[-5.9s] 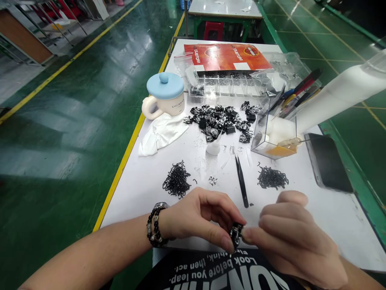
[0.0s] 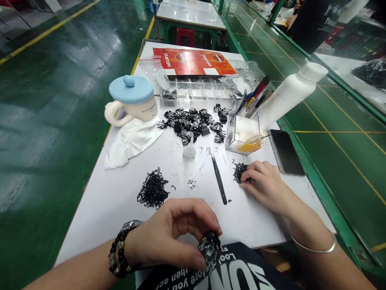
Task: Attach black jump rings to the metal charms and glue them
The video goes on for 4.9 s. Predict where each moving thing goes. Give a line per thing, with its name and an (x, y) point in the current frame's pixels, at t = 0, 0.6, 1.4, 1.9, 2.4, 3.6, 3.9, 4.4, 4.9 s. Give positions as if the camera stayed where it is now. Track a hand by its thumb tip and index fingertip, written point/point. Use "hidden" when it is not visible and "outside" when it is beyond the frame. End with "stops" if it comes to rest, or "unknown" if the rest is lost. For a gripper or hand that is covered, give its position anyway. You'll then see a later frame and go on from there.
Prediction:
black and silver metal charm: (210, 249) (206, 238) (201, 216) (202, 210) (199, 207) (201, 205) (199, 200) stops
small black jump ring: hidden hidden (218, 226) (211, 211) (207, 208) hidden hidden hidden hidden
left hand: (202, 280)/(216, 230) (201, 260)/(212, 220) (200, 228)/(206, 200) (200, 218)/(201, 197) (200, 210)/(200, 194) (199, 206)/(202, 194) (197, 199)/(200, 190) (201, 204)/(200, 190) (198, 201)/(201, 190)
right hand: (243, 183)/(243, 181) (250, 187)/(248, 180) (221, 222)/(224, 222) (209, 215)/(216, 213) (211, 207)/(208, 209) (210, 203)/(211, 207) (209, 201)/(209, 205) (209, 201)/(213, 206) (210, 203)/(207, 205)

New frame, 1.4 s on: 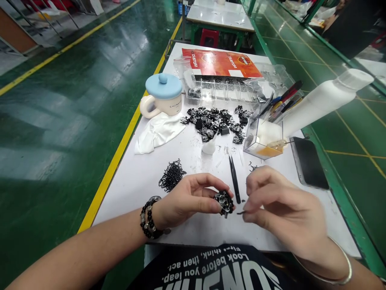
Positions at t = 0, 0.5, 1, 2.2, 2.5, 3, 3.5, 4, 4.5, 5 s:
black and silver metal charm: (224, 202) (224, 197) (221, 195) (223, 193) (222, 189) (222, 190) (221, 190) (221, 193) (222, 194) (223, 199)
small black jump ring: (241, 213) (233, 200) (229, 196) hidden hidden hidden hidden hidden hidden hidden
left hand: (224, 211)/(228, 190) (223, 203)/(224, 186) (224, 197)/(223, 184) (223, 193)/(223, 185) (221, 188)/(221, 181) (224, 192)/(221, 182) (222, 189)/(223, 181) (221, 193)/(223, 182) (222, 194)/(224, 184) (223, 201)/(226, 188)
right hand: (243, 211)/(247, 209) (230, 203)/(238, 202) (232, 197)/(231, 197) (232, 193)/(233, 197) (231, 192)/(231, 195) (230, 192)/(234, 197) (231, 194)/(229, 194) (233, 199)/(229, 196) (230, 199)/(228, 197) (232, 204)/(232, 204)

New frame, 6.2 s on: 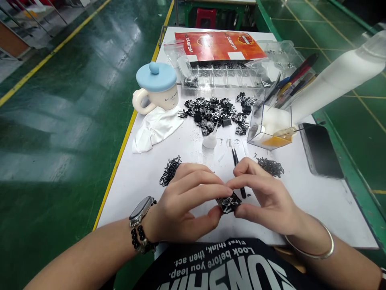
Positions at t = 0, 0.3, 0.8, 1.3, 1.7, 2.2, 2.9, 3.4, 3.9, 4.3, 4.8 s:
black and silver metal charm: (228, 203) (228, 203) (225, 203) (221, 194) (221, 194) (218, 190) stops
small white glue bottle: (210, 140) (210, 140) (210, 140) (210, 140) (210, 140) (210, 140) (232, 138) (271, 172) (262, 175) (261, 175) (271, 190)
left hand: (217, 206)/(235, 195) (216, 205)/(232, 202) (212, 203)/(227, 199) (220, 200)/(225, 194) (223, 203)/(223, 192) (217, 193)/(218, 187) (216, 193)/(218, 190) (217, 192)/(219, 190) stops
right hand: (233, 212)/(226, 192) (231, 210)/(224, 192) (227, 205)/(220, 197) (225, 200)/(220, 196) (226, 193)/(229, 201) (225, 171)/(226, 170) (235, 131)/(242, 135) (269, 174)/(273, 171) (255, 177)/(263, 176) (255, 178)/(261, 175) (268, 197)/(267, 186)

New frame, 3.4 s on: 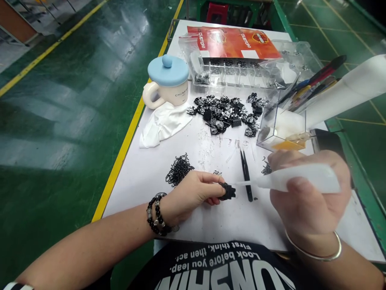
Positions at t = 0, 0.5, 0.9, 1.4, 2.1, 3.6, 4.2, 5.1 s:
small white glue bottle: (299, 179) (287, 181) (288, 182) (300, 199) (311, 195) (214, 138) stops
thin metal needle tool: (309, 137) (309, 137) (309, 137) (309, 137) (309, 137) hidden (260, 176) (262, 185)
right hand: (294, 180)/(297, 178) (275, 182)/(284, 181) (275, 183)/(282, 181) (290, 204)/(289, 193) (310, 197)/(303, 188) unknown

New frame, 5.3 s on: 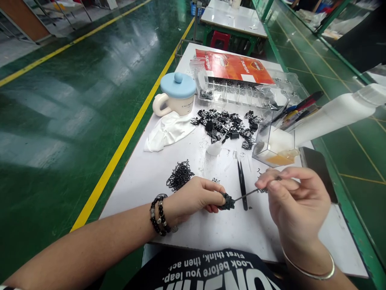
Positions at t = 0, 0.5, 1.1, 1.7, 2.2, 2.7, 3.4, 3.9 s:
black and silver metal charm: (227, 202) (227, 202) (228, 197) stops
thin metal needle tool: (255, 191) (275, 171) (294, 151) stops
left hand: (226, 203)/(227, 199) (226, 204)/(227, 200) (226, 200)/(227, 197) (227, 195)/(226, 193) stops

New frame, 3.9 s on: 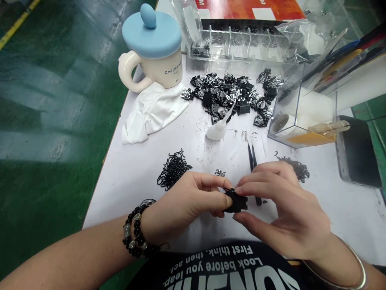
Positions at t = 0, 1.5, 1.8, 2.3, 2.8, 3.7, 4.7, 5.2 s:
black and silver metal charm: (236, 201) (238, 210) (238, 205) (241, 204) (243, 203) (256, 203) hidden hidden
left hand: (237, 206)/(237, 200) (226, 214)/(242, 209) (235, 213)/(240, 202) (245, 215)/(242, 199) (247, 217)/(243, 198) (246, 202)/(244, 194) (241, 197)/(239, 198) (241, 194)/(238, 197)
right hand: (238, 209)/(240, 196) (250, 213)/(248, 213) (241, 212)/(246, 205) (242, 214)/(246, 202) (245, 212)/(251, 201) (260, 205)/(257, 190) unknown

